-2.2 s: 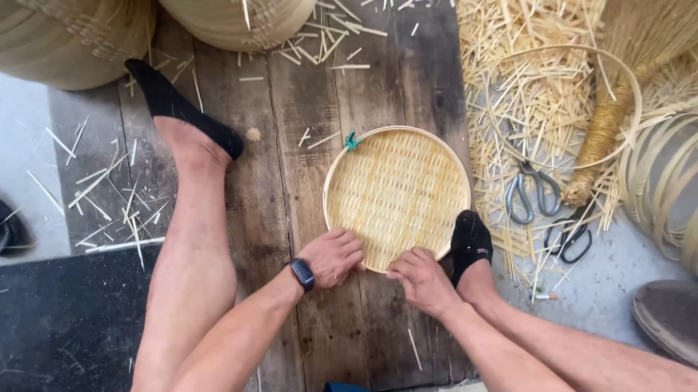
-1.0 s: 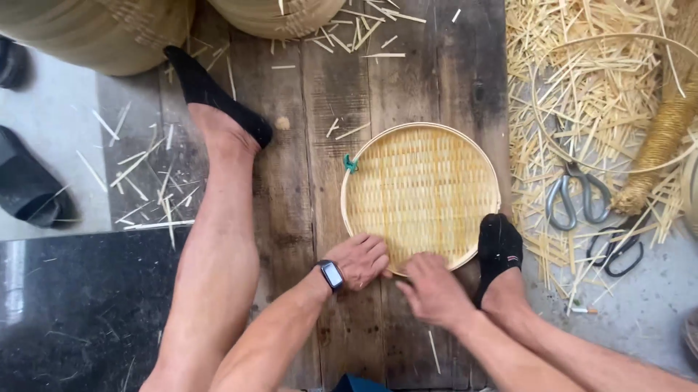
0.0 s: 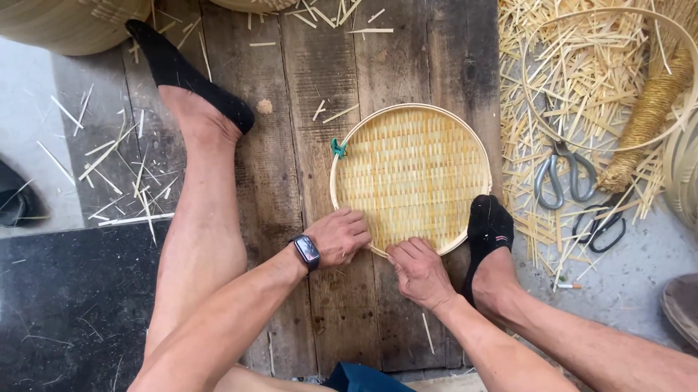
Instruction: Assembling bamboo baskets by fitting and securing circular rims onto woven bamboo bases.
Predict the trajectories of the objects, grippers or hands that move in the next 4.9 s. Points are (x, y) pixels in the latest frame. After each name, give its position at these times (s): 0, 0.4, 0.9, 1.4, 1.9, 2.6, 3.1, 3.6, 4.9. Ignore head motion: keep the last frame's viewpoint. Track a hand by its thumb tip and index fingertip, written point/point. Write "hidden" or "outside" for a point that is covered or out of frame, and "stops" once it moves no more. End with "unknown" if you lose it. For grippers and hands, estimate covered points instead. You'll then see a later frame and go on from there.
round woven bamboo tray with rim: (411, 181) (413, 178) (413, 184) (417, 185) (418, 182) (425, 194) (410, 196) (409, 198) (386, 133)
green clip: (338, 148) (338, 148) (338, 148) (338, 148) (338, 148) (338, 148) (366, 116) (436, 108) (438, 102)
left hand: (359, 243)/(359, 240) (357, 231)/(362, 226) (360, 239)/(368, 221) (360, 241)/(367, 230) (361, 221)/(362, 217) (338, 215)/(330, 220) (365, 254)/(357, 265) (345, 240)/(333, 249) (321, 122)/(311, 126)
right hand: (393, 260)/(389, 252) (399, 256)/(392, 251) (394, 256)/(392, 254) (391, 268)/(393, 257) (390, 262)/(410, 250) (402, 270)/(417, 256) (405, 279)/(414, 257) (452, 209)/(468, 195) (334, 99)/(361, 87)

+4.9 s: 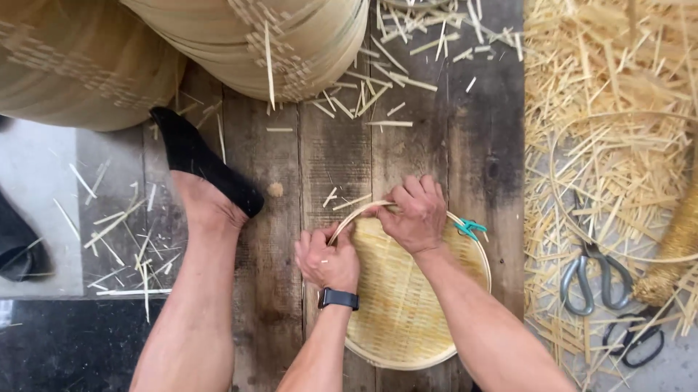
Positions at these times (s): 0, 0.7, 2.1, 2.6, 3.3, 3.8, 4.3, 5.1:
round woven bamboo tray with rim: (406, 285) (416, 301) hidden hidden hidden hidden hidden hidden
bunch of bamboo hoops: hidden hidden hidden outside outside outside outside (621, 168)
left hand: (349, 226)/(338, 229) (350, 229)/(340, 232) outside outside (438, 118)/(361, 55) (446, 88)/(353, 52) (422, 116)/(355, 82) (376, 39)/(369, 5)
right hand: (362, 212)/(390, 202) (414, 211)/(431, 198) (635, 332)/(636, 321) (593, 348)/(588, 345) (648, 164)/(663, 133) outside outside (627, 269)/(625, 243)

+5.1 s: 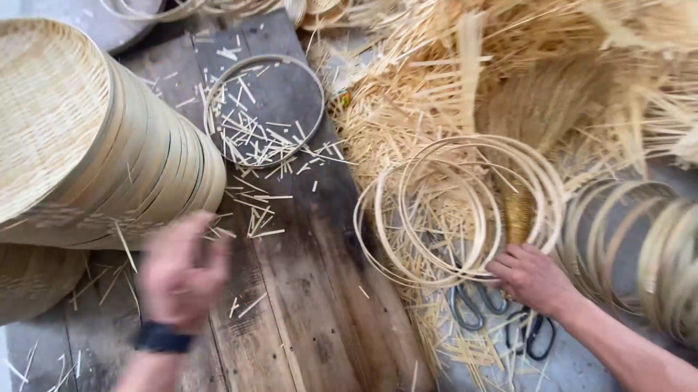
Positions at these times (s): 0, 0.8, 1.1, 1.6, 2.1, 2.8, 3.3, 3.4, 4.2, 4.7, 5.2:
round woven bamboo base: (38, 118) outside (112, 219) (343, 339) (347, 374) (347, 374) (347, 374) (347, 374) (356, 344) (357, 333) (358, 348)
bamboo rim hoop: hidden hidden (553, 209) (461, 352) (403, 388) outside outside outside (350, 355) (350, 342) (351, 363)
green clip: hidden hidden (554, 292) hidden hidden hidden hidden (394, 291) (384, 256) (339, 255) (340, 266)
bunch of bamboo hoops: (460, 210) (462, 209) (467, 226) stops
left hand: (220, 231)/(207, 214) outside (171, 343)/(188, 330) outside (294, 382)/(312, 371) (318, 374)/outside (324, 383)/(323, 376) (311, 371)/(308, 352) (308, 289)/(314, 273) (308, 280)/(313, 267) outside
right hand: (497, 284)/(488, 264) (510, 269)/(500, 264) (538, 300)/(544, 298) outside outside outside (351, 369)/(360, 354) (362, 342)/(368, 326) (368, 275)/(363, 270) (328, 268)/(322, 258) outside

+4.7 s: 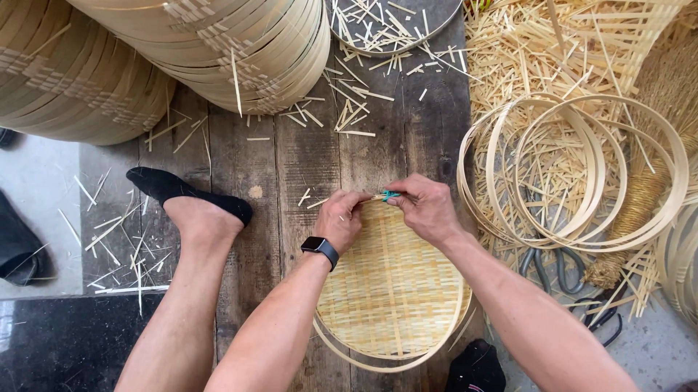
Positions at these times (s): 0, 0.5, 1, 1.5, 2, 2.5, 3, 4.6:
round woven bamboo base: (390, 279) (387, 293) (383, 289) (386, 290) (388, 296) (382, 307) (386, 302) (382, 300)
bamboo rim hoop: (386, 284) (385, 306) (384, 299) (388, 299) (389, 306) (382, 318) (385, 312) (377, 308)
green clip: (389, 196) (387, 207) (387, 207) (387, 207) (387, 207) (335, 242) (310, 282) (310, 282)
left hand: (357, 207)/(368, 196) (358, 374)/(360, 328) (355, 378)/(342, 364) (357, 375)/(348, 367) (361, 385)/(346, 369) outside/(340, 388) outside outside/(341, 378)
right hand: (389, 201)/(386, 187) outside/(414, 375) (420, 383)/(420, 377) (423, 385)/(421, 378) outside/(437, 368) outside/(431, 389) outside (423, 352)/(415, 315)

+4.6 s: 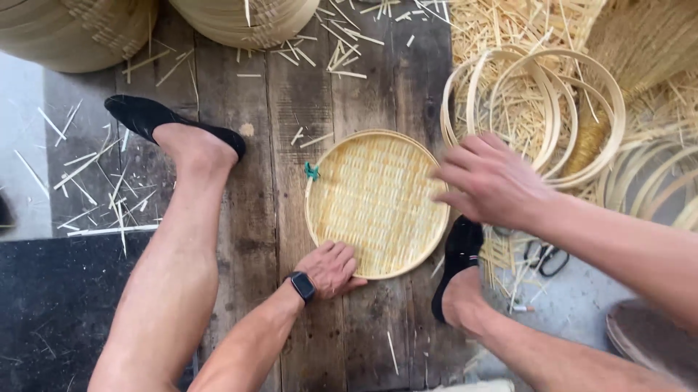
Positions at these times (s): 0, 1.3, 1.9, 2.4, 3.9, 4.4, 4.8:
left hand: (364, 281)/(345, 267) (373, 280)/(354, 269) (374, 274)/(359, 271) (374, 273)/(360, 272) (363, 273)/(360, 271) stops
right hand: (437, 212)/(429, 184) (418, 147)/(436, 157) (403, 276)/(407, 274) (398, 278)/(406, 273) (387, 277)/(386, 275) (386, 277)/(385, 275) (391, 286)/(403, 271)

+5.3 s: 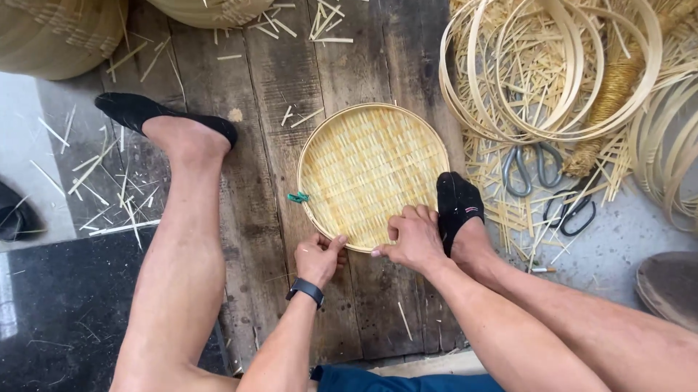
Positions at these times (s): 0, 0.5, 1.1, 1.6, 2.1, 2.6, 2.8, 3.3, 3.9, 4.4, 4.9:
round woven bamboo base: (373, 177) (369, 175) (366, 175) (381, 170) (380, 170) (373, 162) (381, 171) (379, 160) (357, 166) (353, 212) (351, 196)
bamboo rim hoop: (373, 177) (369, 175) (366, 175) (381, 170) (380, 170) (373, 162) (381, 171) (379, 160) (357, 166) (352, 209) (351, 196)
green clip: (298, 197) (298, 197) (298, 197) (312, 211) (313, 215) (301, 194) (274, 194) hidden hidden hidden (244, 195)
left hand: (344, 235)/(336, 246) (338, 235)/(329, 239) (346, 236)/(338, 240) (338, 223)/(333, 229) (332, 241)/(338, 225) (340, 231)/(334, 219) (369, 231)/(369, 204) (355, 222)/(348, 176) (336, 233)/(329, 182) (330, 239)/(305, 202) (359, 253)/(345, 248)
right hand: (373, 257)/(396, 240) (406, 237)/(408, 242) (400, 232)/(400, 237) (355, 251)/(366, 241) (354, 245)/(369, 244) (403, 230)/(403, 222) (410, 214)/(413, 193) (373, 211)/(381, 187) (356, 196)/(356, 192) (379, 194)/(378, 161) (383, 249)/(393, 219)

